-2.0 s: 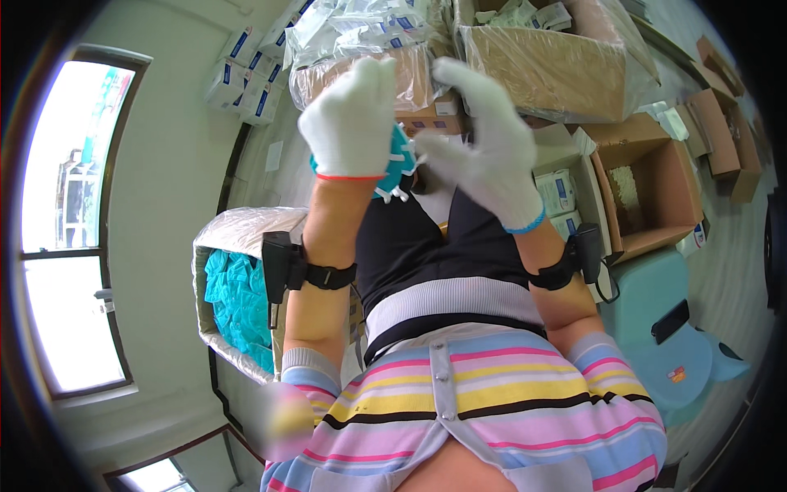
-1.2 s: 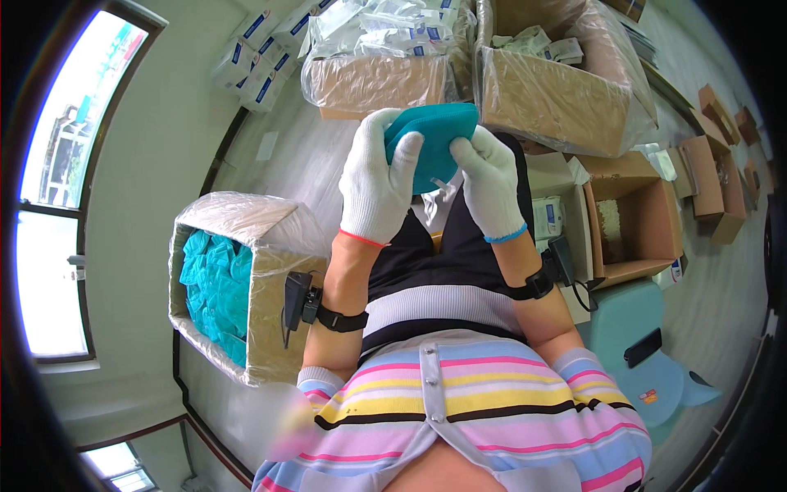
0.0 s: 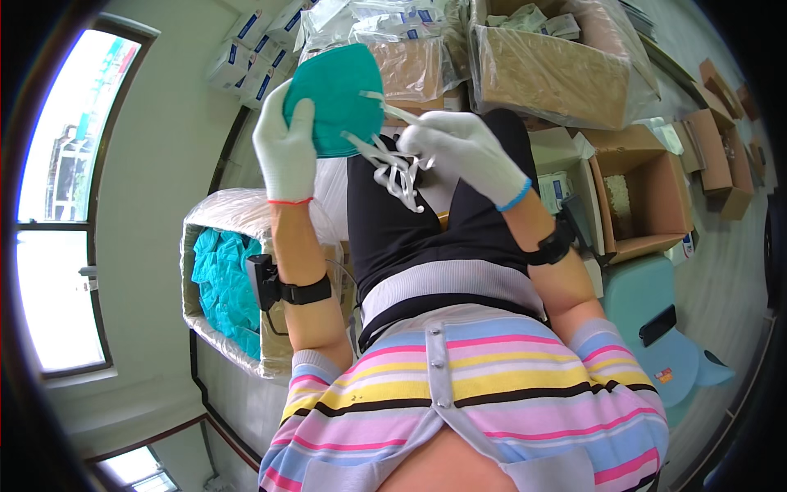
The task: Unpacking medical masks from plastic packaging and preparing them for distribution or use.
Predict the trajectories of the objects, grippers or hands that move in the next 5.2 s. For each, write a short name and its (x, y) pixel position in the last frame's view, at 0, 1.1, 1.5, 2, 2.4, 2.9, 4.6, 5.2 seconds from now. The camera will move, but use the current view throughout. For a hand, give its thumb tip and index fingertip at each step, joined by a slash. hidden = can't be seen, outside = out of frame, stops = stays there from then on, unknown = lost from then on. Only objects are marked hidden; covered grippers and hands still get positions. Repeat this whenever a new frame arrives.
teal folded face masks: (334, 101) (337, 97) (294, 95) (331, 181) (339, 196) (349, 215) (348, 212) (334, 217)
white elastic mask straps: (396, 166) (383, 152) (404, 136) (401, 187) (398, 204) (415, 217) (409, 221) (398, 220)
left hand: (308, 101)/(302, 83) (306, 88)/(299, 59) (264, 94)/(253, 73) (312, 183)/(307, 173) (372, 179)/(367, 161) (408, 183)/(411, 182) (407, 176)/(402, 183) (380, 167)/(378, 186)
right hand: (419, 135)/(412, 149) (450, 143)/(452, 89) (470, 137)/(472, 160) (456, 150)/(459, 175) (415, 172)/(415, 192) (421, 162)/(421, 191) (417, 208)/(422, 209) (437, 195)/(424, 203)

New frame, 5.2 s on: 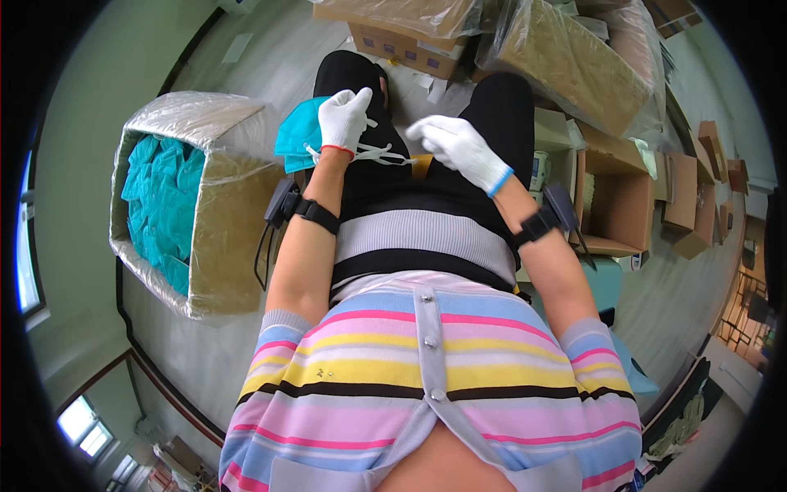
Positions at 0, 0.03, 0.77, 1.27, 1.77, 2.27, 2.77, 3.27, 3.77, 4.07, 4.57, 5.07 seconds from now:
teal folded face masks: (299, 133) (301, 130) (310, 133) (312, 132) (301, 137) (305, 126) (309, 126) (310, 128) (313, 125) (305, 130) (288, 131) (391, 134)
white elastic mask straps: (373, 151) (375, 150) (388, 148) (393, 156) (365, 108) (390, 129) (394, 131) (377, 120) (384, 105) (382, 114) (344, 113) (355, 91)
left hand: (368, 88)/(360, 108) (370, 88)/(361, 109) (396, 113)/(384, 126) (385, 157)/(385, 151) (373, 103)/(366, 108) (381, 112)/(377, 114) (382, 106)/(377, 112) (365, 82)/(368, 108) (384, 90)/(383, 110) (381, 110)/(380, 112) (349, 94)/(349, 86) (349, 42)/(326, 72)
right hand: (430, 135)/(412, 139) (421, 133)/(405, 137) (422, 155)/(413, 144) (400, 165)/(404, 157) (376, 143)/(379, 142) (419, 163)/(420, 170) (450, 182)/(451, 195) (420, 134)/(405, 136) (392, 122)/(392, 120) (382, 148)/(385, 149) (578, 167)/(580, 164) (412, 119)/(417, 57)

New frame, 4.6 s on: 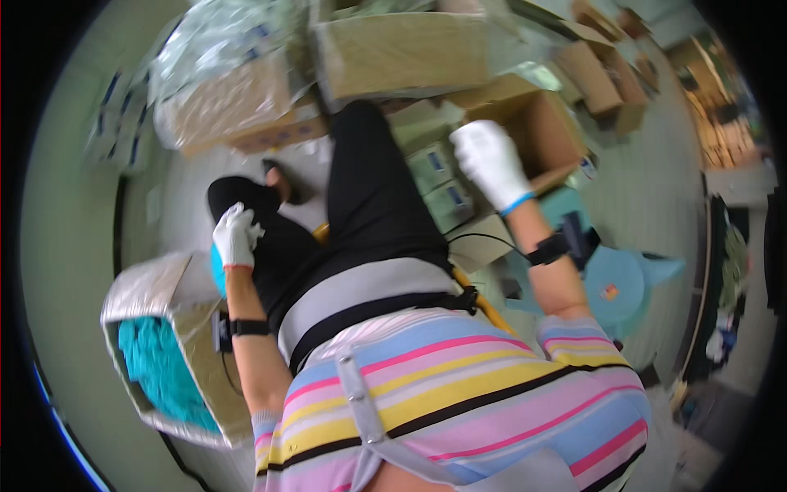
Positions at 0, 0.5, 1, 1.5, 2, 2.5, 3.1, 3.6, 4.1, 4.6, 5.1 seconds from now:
teal folded face masks: (218, 267) (266, 242) (348, 255) (351, 233) (310, 224) (326, 212) (262, 252) (289, 236) (258, 244) (238, 290) (305, 285)
white elastic mask straps: (250, 228) (223, 228) (283, 234) (292, 187) (321, 195) (388, 204) (248, 231) (299, 226) (358, 276) (286, 190) (310, 232)
left hand: (243, 211)/(241, 203) (196, 196)/(197, 227) (216, 217)/(219, 223) (316, 207)/(318, 201) (285, 173)/(287, 187) (299, 160)/(303, 171) (237, 211)/(239, 215) (262, 202)/(266, 207) (249, 224)/(251, 232) (200, 228)/(219, 260) (267, 206)/(295, 219)
right hand: (456, 145)/(459, 140) (271, 223)/(244, 174) (312, 213)/(318, 217) (318, 170)/(320, 179) (330, 152)/(341, 182) (408, 154)/(415, 191) (259, 243)/(275, 242) (304, 244)/(318, 254) (362, 258)/(364, 266) (281, 199)/(280, 185) (290, 248)/(289, 249)

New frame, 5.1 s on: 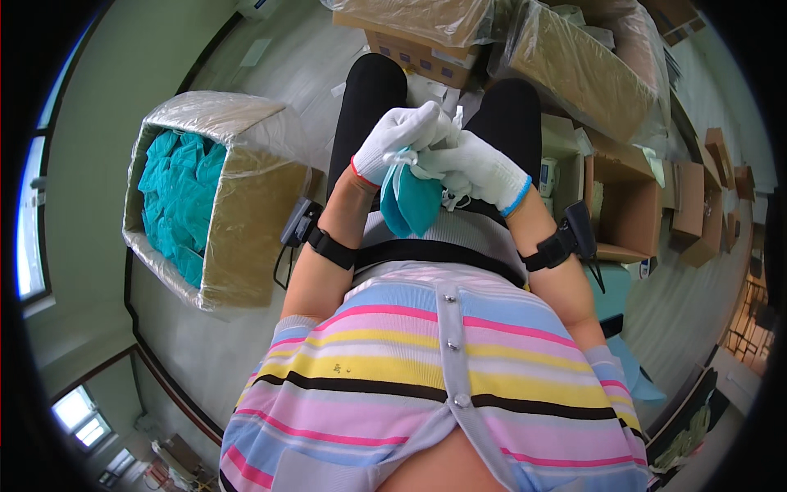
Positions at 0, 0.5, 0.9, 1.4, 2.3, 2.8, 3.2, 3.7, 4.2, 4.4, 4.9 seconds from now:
teal folded face masks: (411, 197) (408, 160) (404, 148) (399, 150) (380, 148) (403, 141) (401, 114) (336, 155) (176, 211) hidden hidden
white elastic mask straps: (449, 154) (467, 125) (471, 131) (442, 162) (411, 123) (425, 162) (436, 184) (545, 131) (617, 7) (595, 35) hidden
left hand: (426, 105)/(441, 133) (410, 135)/(409, 125) (400, 123)/(406, 117) (396, 114)/(407, 113) (377, 105)/(369, 112) (397, 103)/(394, 108) (372, 106)/(369, 112) (309, 126)/(321, 133) (159, 215)/(169, 219) (175, 220)/(169, 231) (199, 147)/(192, 141)
right hand: (422, 155)/(415, 156) (443, 134)/(445, 135) (471, 131)/(461, 129) (418, 167)/(422, 156) (399, 109)/(401, 126) (434, 119)/(436, 138) (455, 142)/(455, 167) (566, 66)/(551, 85) outside (625, 14)/(616, 26) (626, 63)/(613, 56)

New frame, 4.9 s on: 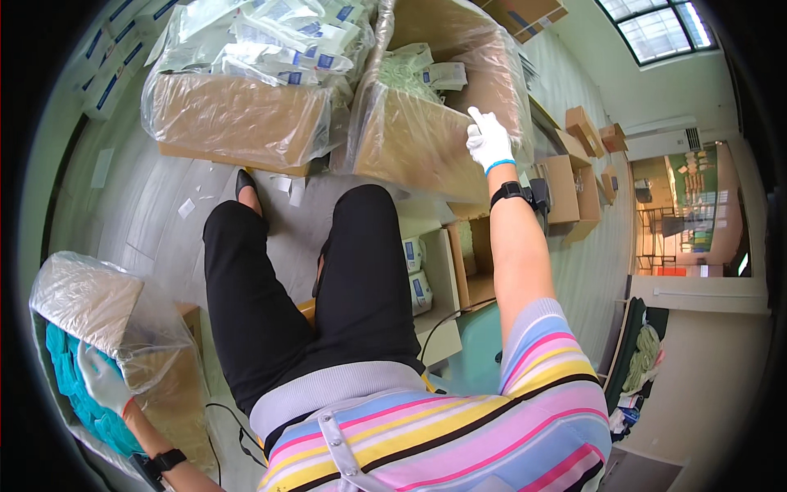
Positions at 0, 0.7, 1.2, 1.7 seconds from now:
mask packet with blue label: hidden (413, 250) (405, 257) (436, 286)
left hand: (89, 340)/(80, 332) (234, 273)/(222, 242) stops
right hand: (495, 114)/(480, 109) (423, 249)/(423, 251) (412, 281)/(413, 280) (459, 283)/(459, 281)

